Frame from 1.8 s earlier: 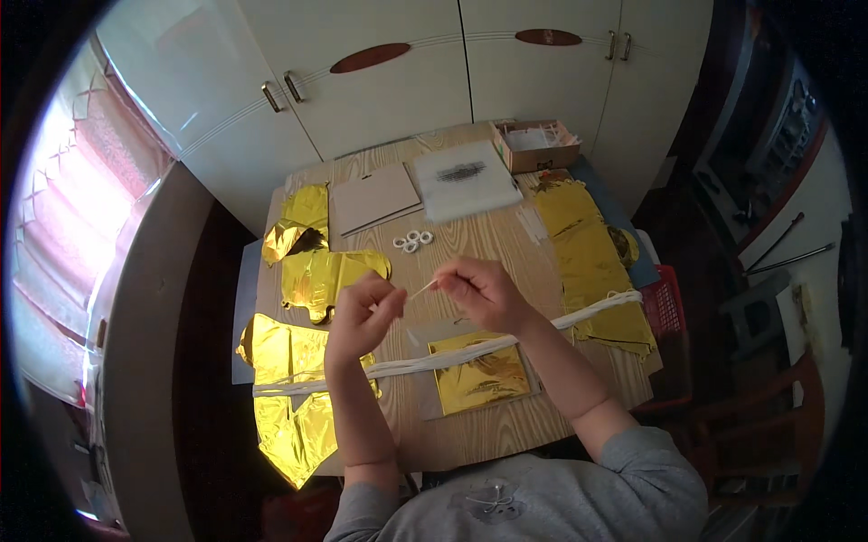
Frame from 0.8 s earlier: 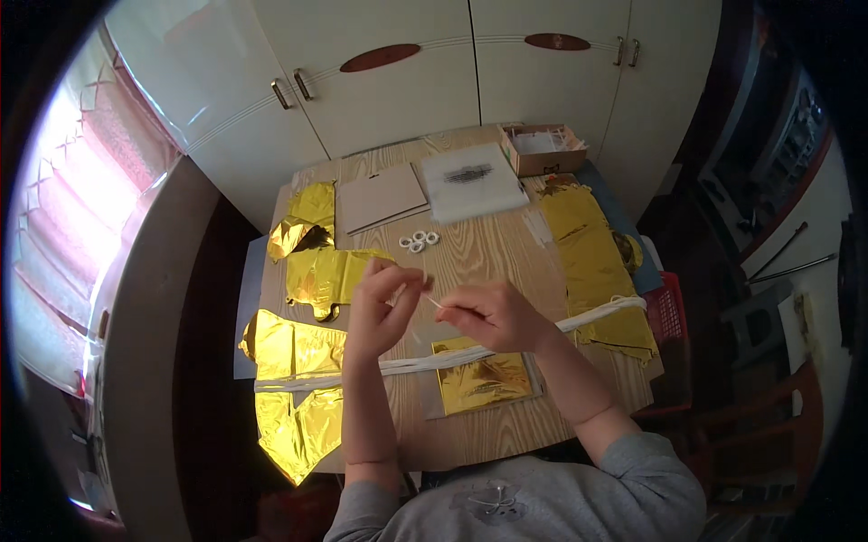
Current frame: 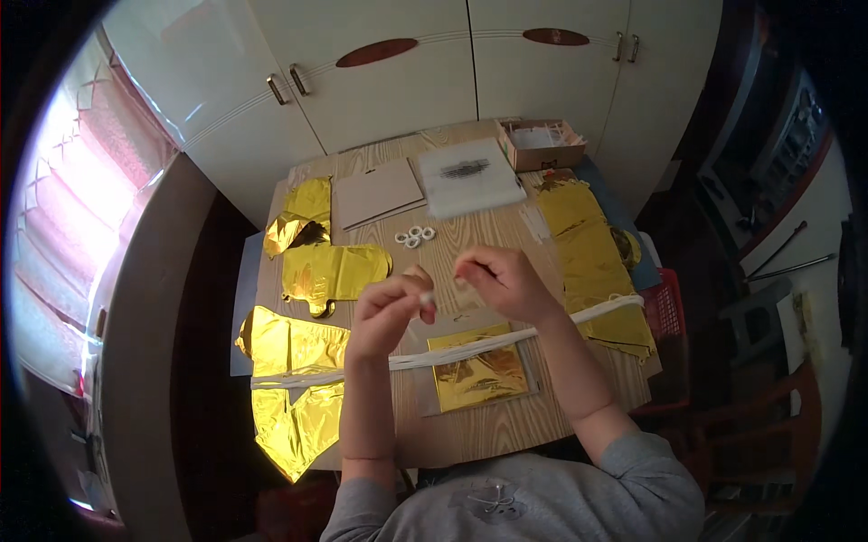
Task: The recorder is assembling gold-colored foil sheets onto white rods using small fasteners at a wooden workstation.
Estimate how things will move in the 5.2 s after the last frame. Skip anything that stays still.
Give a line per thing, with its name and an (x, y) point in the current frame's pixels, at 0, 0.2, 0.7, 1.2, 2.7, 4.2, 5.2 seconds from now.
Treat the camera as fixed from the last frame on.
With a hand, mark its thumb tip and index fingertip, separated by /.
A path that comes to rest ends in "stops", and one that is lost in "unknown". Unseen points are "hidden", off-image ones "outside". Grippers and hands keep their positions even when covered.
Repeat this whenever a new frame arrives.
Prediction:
thin white ribbon: (427, 297) (434, 268) (421, 276) (440, 294) (451, 274) (447, 268) hidden
left hand: (418, 296)/(434, 294) (419, 275)/(431, 259) (419, 295)/(432, 287) (424, 295)/(438, 290) (445, 289)/(451, 275) (448, 285)/(448, 273) (420, 250)/(417, 248)
right hand: (459, 273)/(459, 278) (451, 287)/(451, 284) (446, 291)/(447, 290) (453, 286)/(455, 285) (455, 286)/(462, 279) (450, 278)/(457, 262) (458, 250)/(460, 243)

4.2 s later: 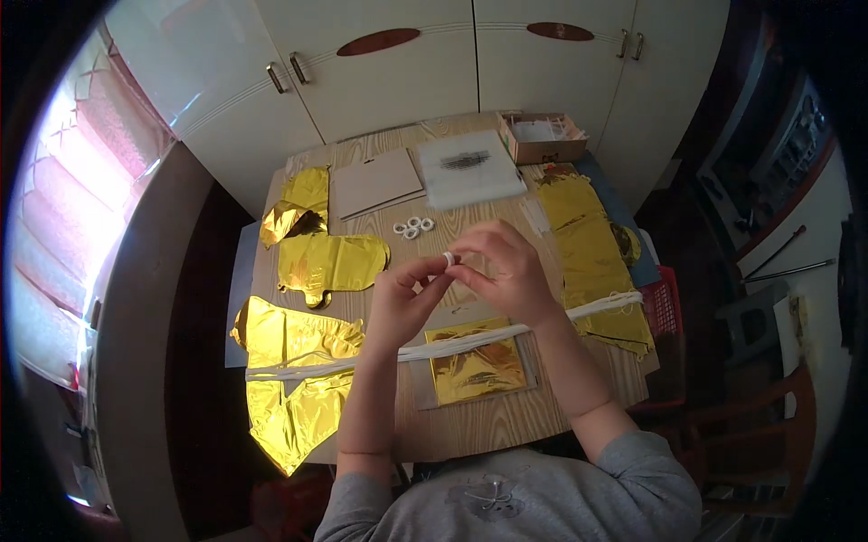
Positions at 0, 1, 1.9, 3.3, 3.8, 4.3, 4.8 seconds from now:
thin white ribbon: (449, 259) hidden hidden (424, 242) stops
thin white ribbon: hidden hidden hidden hidden (465, 320) (478, 309) (451, 300)
left hand: (449, 277)/(449, 265) (420, 240)/(417, 239) (419, 226)/(409, 205) (438, 279)/(435, 276) (458, 324)/(455, 317) (468, 310)/(469, 299) (434, 295)/(429, 297)
right hand: (452, 269)/(460, 253) (459, 241)/(461, 234) (464, 243)/(464, 239) (477, 329)/(479, 320) (481, 325)/(478, 319) (467, 335)/(446, 310) (459, 310)/(449, 314)

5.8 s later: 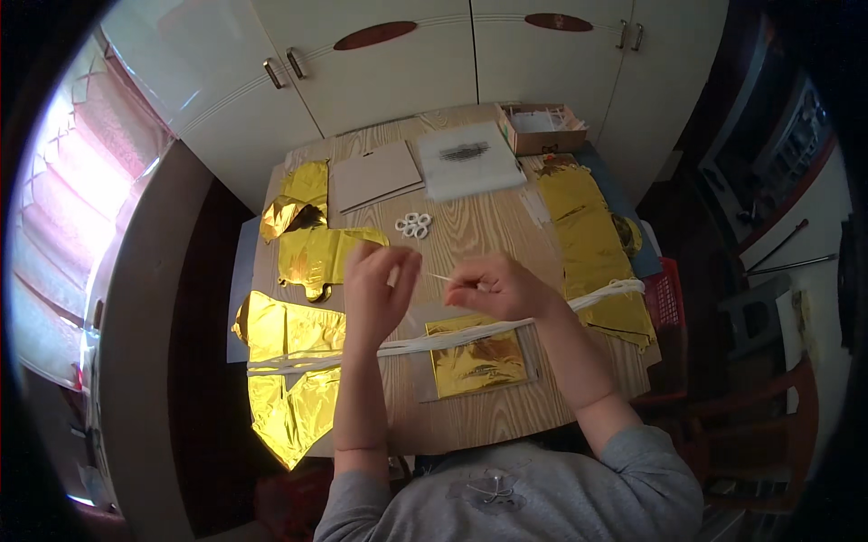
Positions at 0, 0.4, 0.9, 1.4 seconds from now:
thin white ribbon: (435, 276) (437, 285) (413, 264) (433, 286)
left hand: (419, 260)/(419, 258) (410, 274)/(415, 279) stops

